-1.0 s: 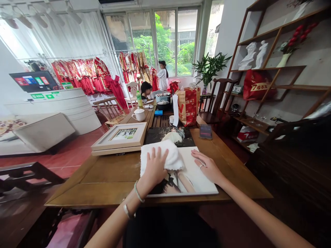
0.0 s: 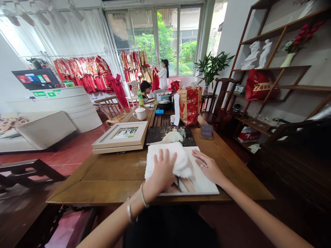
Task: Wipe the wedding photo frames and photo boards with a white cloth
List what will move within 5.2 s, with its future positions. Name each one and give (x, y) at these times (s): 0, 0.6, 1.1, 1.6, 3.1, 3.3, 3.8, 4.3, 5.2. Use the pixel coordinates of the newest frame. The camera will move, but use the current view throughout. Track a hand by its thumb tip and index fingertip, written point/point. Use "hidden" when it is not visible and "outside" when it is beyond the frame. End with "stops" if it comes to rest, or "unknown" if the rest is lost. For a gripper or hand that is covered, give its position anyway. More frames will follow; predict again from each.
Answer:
white cloth: (168, 159) (182, 156) (189, 190) (186, 168) (162, 157) (158, 167) (163, 164) (173, 195) (181, 192)
left hand: (170, 177)/(177, 155) (185, 170)/(189, 150) (191, 213)/(200, 179) (191, 178)/(193, 157) (161, 170)/(168, 150) (154, 184)/(166, 159) (158, 179)/(169, 156) (163, 212)/(181, 177) (181, 214)/(192, 179)
right hand: (196, 160)/(190, 154) (200, 157)/(195, 149) (201, 153)/(196, 146) (204, 153)/(199, 146) (197, 161)/(192, 152) stops

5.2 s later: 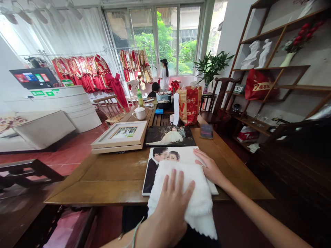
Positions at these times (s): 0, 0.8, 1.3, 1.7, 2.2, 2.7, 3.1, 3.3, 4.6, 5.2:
white cloth: (182, 193) (191, 189) (186, 156) (189, 198) (172, 154) (173, 183) (165, 155) (163, 170) (176, 169) (190, 181)
left hand: (182, 216)/(193, 180) (202, 211)/(203, 178) (193, 166)/(193, 148) (196, 202)/(199, 182) (179, 168)/(181, 148) (173, 207)/(184, 173) (162, 170)/(173, 149) (156, 191)/(173, 162) (175, 186)/(185, 161) (196, 201)/(201, 172)
right hand: (196, 160)/(191, 152) (203, 151)/(196, 146) (207, 152)/(200, 147) (198, 155)/(195, 148) (199, 160)/(194, 153) (199, 158)/(194, 151) (199, 160)/(194, 152) (198, 159)/(193, 152) (198, 160)/(193, 153) (202, 153)/(196, 149)

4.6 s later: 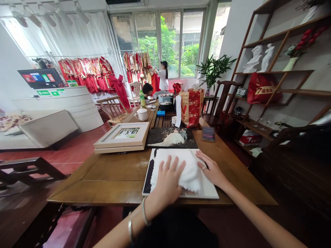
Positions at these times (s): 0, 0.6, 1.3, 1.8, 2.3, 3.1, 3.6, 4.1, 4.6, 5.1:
white cloth: (176, 170) (189, 183) (190, 169) (187, 174) (184, 182) (168, 161) (177, 171) (161, 186) (166, 159) (170, 198)
left hand: (174, 187)/(185, 163) (195, 202)/(200, 174) (198, 182)/(198, 161) (194, 191)/(197, 166) (188, 203)/(194, 175) (165, 178)/(176, 157) (175, 188)/(186, 164) (146, 210)/(172, 176) (160, 171)/(174, 153) (156, 223)/(183, 187)
right hand: (198, 162)/(193, 155) (202, 155)/(197, 151) (205, 154)/(199, 148) (201, 155)/(196, 149) (199, 158)/(194, 152) (200, 160)/(194, 153) stops

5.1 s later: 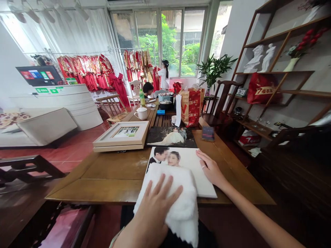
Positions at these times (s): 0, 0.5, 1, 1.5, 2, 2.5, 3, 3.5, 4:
white cloth: (169, 198) (162, 159) (165, 177) (167, 171) (181, 161) (189, 191) (185, 170) (164, 168) (155, 185)
left hand: (153, 225)/(181, 187) (158, 172)/(171, 154) (156, 197)/(176, 169) (163, 190)/(178, 164) (185, 176)/(189, 155) (197, 215)/(200, 180) (193, 182)/(192, 160) (160, 185)/(173, 161) (142, 211)/(167, 176)

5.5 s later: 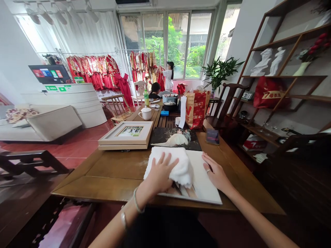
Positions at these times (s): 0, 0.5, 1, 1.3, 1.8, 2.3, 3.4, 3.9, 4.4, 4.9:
white cloth: (169, 165) (165, 183) (186, 164) (192, 176) (197, 172) (201, 204) (146, 170) (110, 168) stops
white wedding photo board: (184, 174) (184, 174) (184, 174) (184, 174) (184, 174) (184, 174) (184, 174) (185, 172) (187, 173) (170, 161)
left hand: (165, 181)/(178, 160) (156, 210)/(176, 175) (188, 180)/(193, 158) (197, 196)/(202, 169) (204, 184)/(204, 163) (205, 223)/(208, 188) (131, 191)/(147, 166) (147, 183)/(154, 165) (158, 172)/(148, 164) (156, 160)/(145, 153)
right hand: (204, 163)/(199, 155) (205, 163)/(200, 155) (204, 164)/(199, 154) (207, 162)/(202, 153) (214, 158)/(206, 152) (212, 159)/(205, 152) (206, 165)/(202, 159) (204, 165)/(201, 159) (204, 164)/(204, 156) (197, 157)/(203, 146)

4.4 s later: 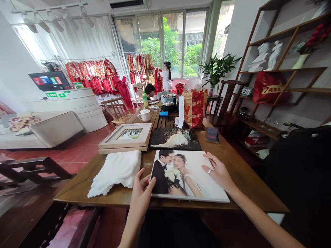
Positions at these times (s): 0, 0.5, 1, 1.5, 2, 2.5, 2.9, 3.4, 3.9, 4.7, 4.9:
white cloth: (117, 172) (117, 172) (117, 172) (117, 172) (117, 172) (117, 172) (117, 172) (117, 172) (155, 163) (161, 190) (164, 163)
white wedding photo board: (186, 174) (168, 164) (217, 162) (207, 181) (188, 184) (182, 176) stops
left hand: (155, 175)/(145, 168) (149, 165)/(139, 158) (232, 223)/(265, 215) (204, 223)/(221, 211) (162, 212)/(153, 179) (159, 206)/(149, 176) (161, 204)/(151, 174) (114, 191)/(122, 167) (143, 174)/(151, 165) (155, 217)/(175, 179) (166, 173)/(175, 155)
right hand: (202, 165)/(202, 157) (194, 159)/(200, 147) unknown

